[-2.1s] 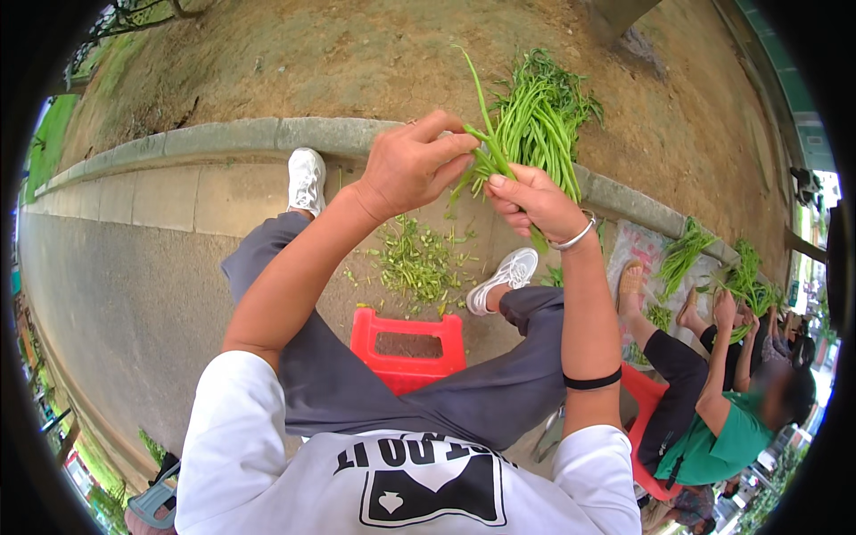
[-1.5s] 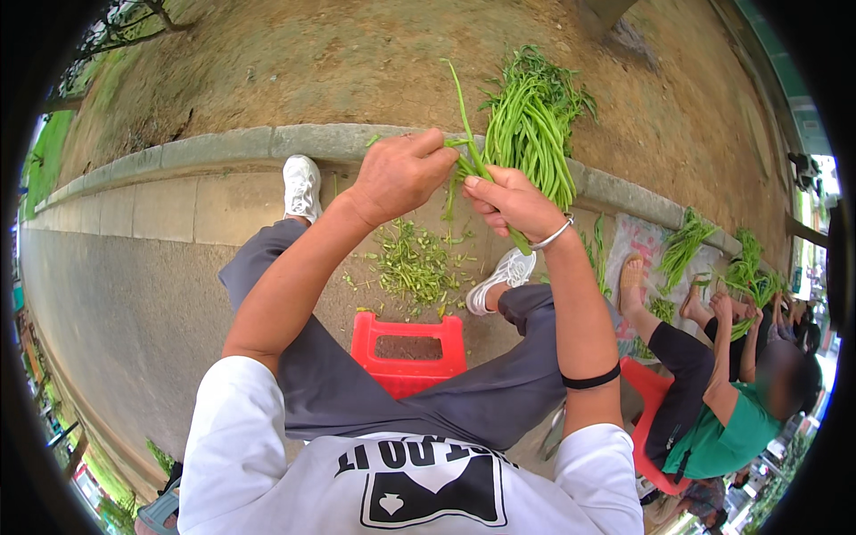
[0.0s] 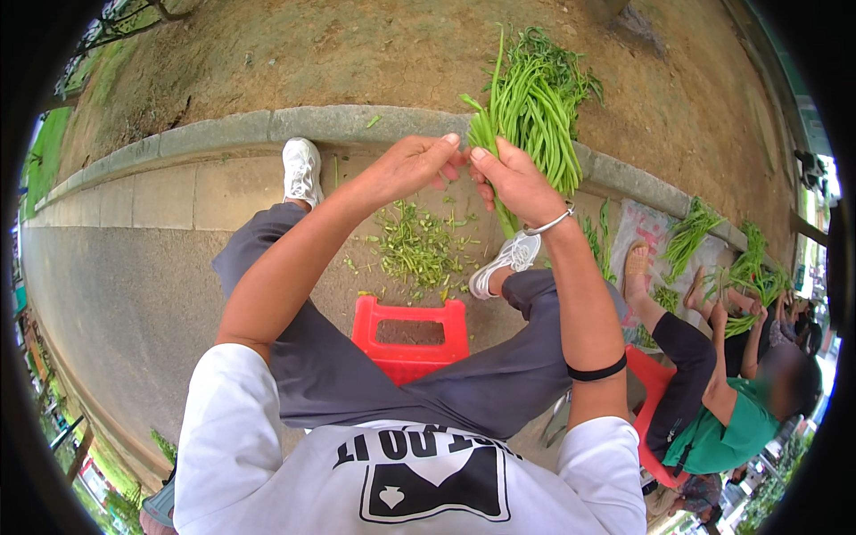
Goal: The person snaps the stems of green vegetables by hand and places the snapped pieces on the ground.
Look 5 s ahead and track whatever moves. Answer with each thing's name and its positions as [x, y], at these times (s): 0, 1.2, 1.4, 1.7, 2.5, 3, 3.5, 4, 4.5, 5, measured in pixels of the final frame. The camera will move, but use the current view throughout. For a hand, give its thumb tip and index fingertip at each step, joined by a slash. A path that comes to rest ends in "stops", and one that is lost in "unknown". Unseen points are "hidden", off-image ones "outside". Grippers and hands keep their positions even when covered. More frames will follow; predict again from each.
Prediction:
small bunch of green vegetable stems: [492, 160] [417, 134] [410, 136] [405, 133] [407, 129] [403, 126] [402, 125] [387, 116] [398, 116] [366, 99]
left hand: [461, 138]/[466, 162] [422, 87]/[433, 102] [412, 90]/[424, 101] [406, 94]/[416, 100] [430, 97]/[428, 110] [425, 91]/[420, 112] [437, 94]/[423, 111] [419, 76]/[407, 100] [430, 92]/[416, 106] [390, 55]/[385, 83]
right hand: [472, 153]/[467, 162] [448, 148]/[413, 174] [453, 154]/[463, 136] [416, 205]/[434, 184] [452, 173]/[453, 177] [444, 173]/[431, 179] [460, 170]/[452, 179] [454, 184]/[451, 194] [442, 209]/[447, 221] [424, 344]/[425, 344]

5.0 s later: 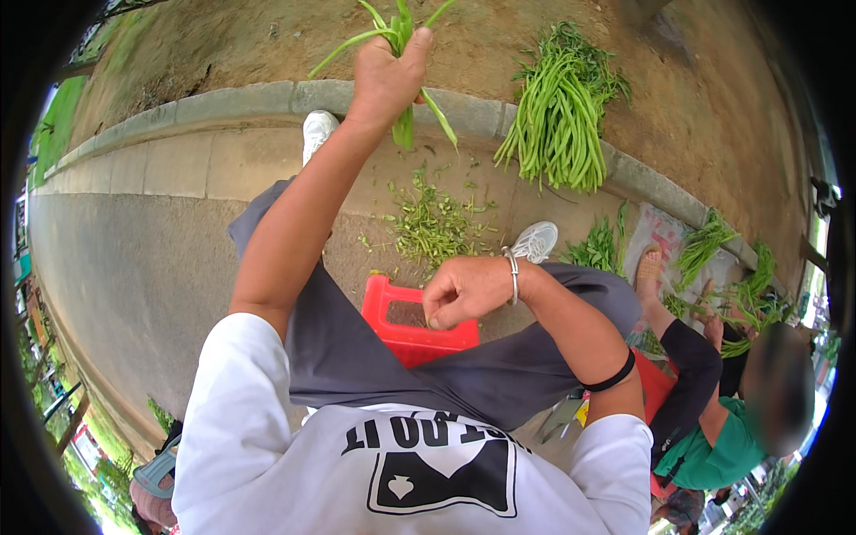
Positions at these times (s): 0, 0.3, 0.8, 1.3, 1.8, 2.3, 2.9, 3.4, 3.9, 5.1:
small bunch of green vegetable stems: [403, 74] [414, 82] [422, 85] [423, 86] [417, 88] [429, 92] [442, 96] [410, 96] [430, 104] [458, 112]
left hand: [432, 32]/[423, 59] [447, 42]/[437, 65] [457, 52]/[442, 78] [462, 53]/[445, 85] [437, 36]/[442, 55] [458, 51]/[453, 71] [473, 62]/[475, 77] [415, 33]/[426, 49] [435, 48]/[444, 56] [464, 82]/[490, 57]
right hand: [441, 329]/[441, 329] [456, 263]/[462, 258] [476, 146]/[452, 160] [468, 155]/[457, 163] [448, 292]/[436, 290] [479, 142]/[460, 150] [491, 136]/[482, 145] [536, 133]/[534, 139] [501, 142]/[498, 138] [499, 152]/[493, 131]

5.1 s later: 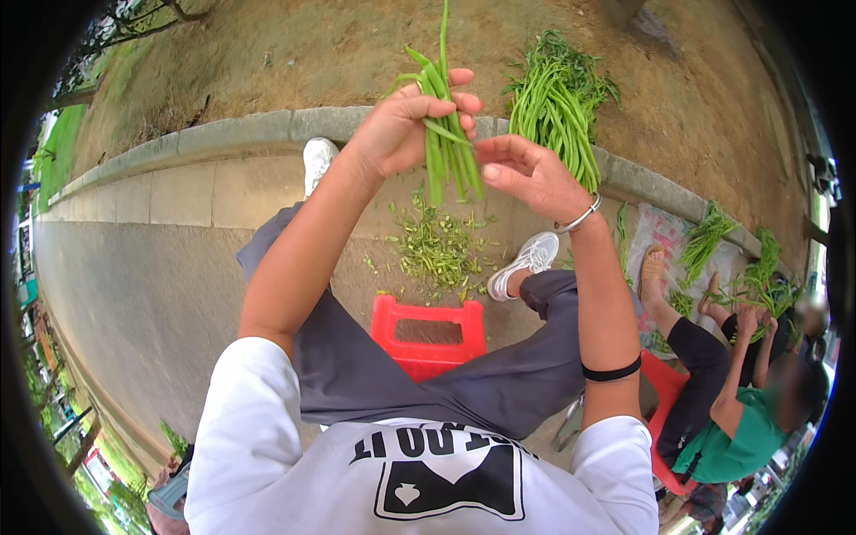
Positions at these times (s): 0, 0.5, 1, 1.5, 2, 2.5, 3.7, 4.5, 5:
small bunch of green vegetable stems: [444, 134] [474, 179] [493, 159] [501, 166] [511, 156] [517, 168] [528, 162] [541, 162] [498, 198]
left hand: [447, 106]/[470, 77] [491, 180]/[505, 122] [502, 170]/[496, 122] [499, 149]/[504, 165] [500, 159]/[495, 156] [493, 146]/[494, 153] [500, 167]/[492, 173] [475, 139]/[462, 154] [466, 100]/[472, 83]
right hand: [486, 170]/[481, 149] [480, 150]/[474, 157] [500, 128]/[496, 138] [520, 121]/[503, 127] [534, 114]/[503, 120] [538, 116]/[517, 111] [549, 111]/[535, 107] [540, 122]/[521, 115] [471, 187]/[461, 195]

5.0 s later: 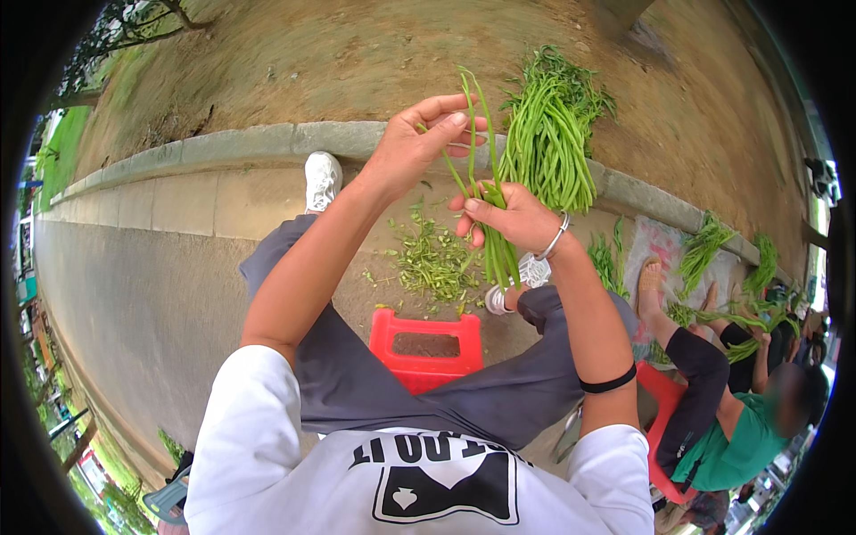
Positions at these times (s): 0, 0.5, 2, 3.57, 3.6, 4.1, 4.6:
small bunch of green vegetable stems: [494, 214] [492, 226] [515, 246] [534, 227] [534, 226] [527, 220] [523, 211]
left hand: [462, 118]/[469, 101] [448, 105]/[453, 92] [427, 186]/[430, 182] [425, 141]/[428, 128] [427, 143]/[430, 128] [451, 167]/[453, 135] [448, 157]/[458, 142]
right hand: [468, 203]/[458, 211] [465, 217]/[455, 225] [488, 241]/[486, 249] [513, 205]/[505, 213] [513, 205]/[505, 213] [505, 215]/[497, 224] [502, 207]/[496, 212]

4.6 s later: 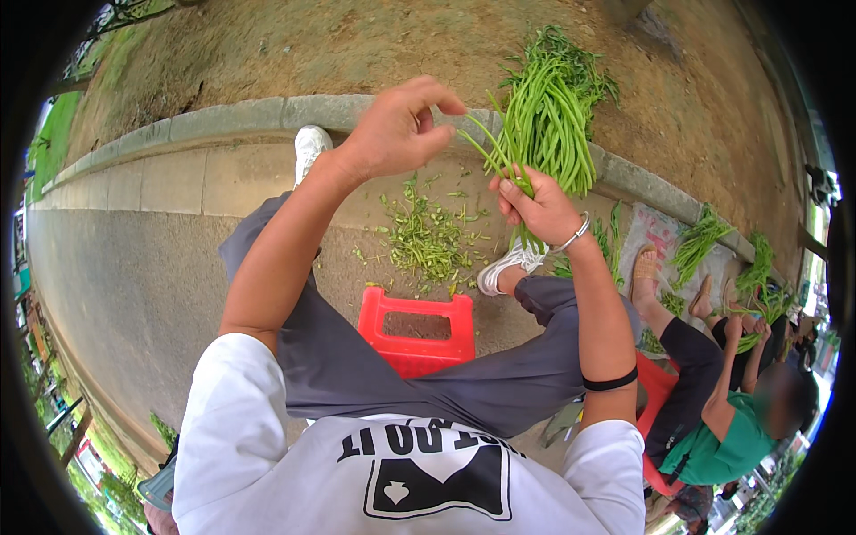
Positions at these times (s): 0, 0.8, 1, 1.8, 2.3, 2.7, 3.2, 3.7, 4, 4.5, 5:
small bunch of green vegetable stems: [523, 190] [510, 189] [510, 190] [509, 192] [542, 189] [538, 188] [533, 191] [541, 202] [542, 209] [529, 214] [514, 212]
left hand: [445, 130]/[457, 114] [450, 146]/[451, 137] [448, 149]/[448, 141] [441, 139]/[434, 131] [411, 124]/[412, 113] [457, 142]/[458, 126] [448, 137]/[445, 131] [422, 70]/[423, 70] [444, 118]/[447, 111] [469, 122]/[474, 105] [482, 186]/[487, 173]
right hand: [501, 185]/[494, 190] [495, 192]/[491, 191] [496, 197]/[491, 196] [486, 183]/[481, 193] [524, 167]/[516, 178] [520, 173]/[513, 182] [510, 176]/[506, 187] [523, 180]/[513, 191] [537, 183]/[520, 193] [511, 197]/[489, 187] [494, 202]/[482, 193]

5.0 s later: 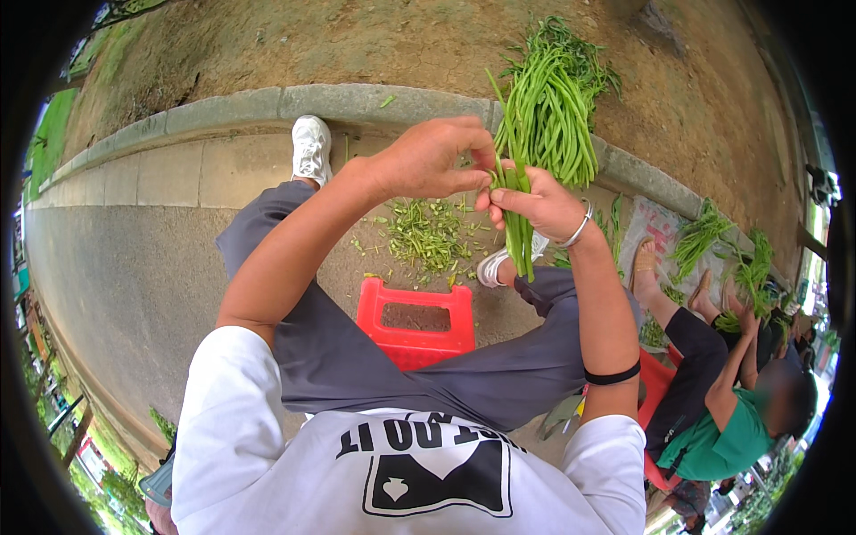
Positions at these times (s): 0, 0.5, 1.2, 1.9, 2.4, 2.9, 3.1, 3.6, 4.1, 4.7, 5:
small bunch of green vegetable stems: [516, 203] [520, 181] [529, 193] [529, 189] [534, 186] [517, 197] [512, 212] [500, 250] [518, 196] [562, 121] [542, 114]
left hand: [483, 177]/[489, 163] [473, 175]/[472, 166] [469, 114]/[475, 92] [452, 85]/[457, 84] [428, 122]/[423, 113] [422, 120]/[419, 111] [429, 132]/[431, 123] [419, 118]/[419, 113] [402, 135]/[404, 128] [411, 154]/[413, 140] [406, 162]/[405, 152]
right hand: [496, 193]/[483, 183] [507, 172]/[497, 161] [510, 200]/[490, 192] [509, 187]/[490, 175] [509, 171]/[493, 171] [487, 200]/[476, 204] [488, 223]/[480, 231] [482, 262]/[474, 269] [500, 200]/[493, 196] [556, 107]/[561, 103] [534, 116]/[544, 108]

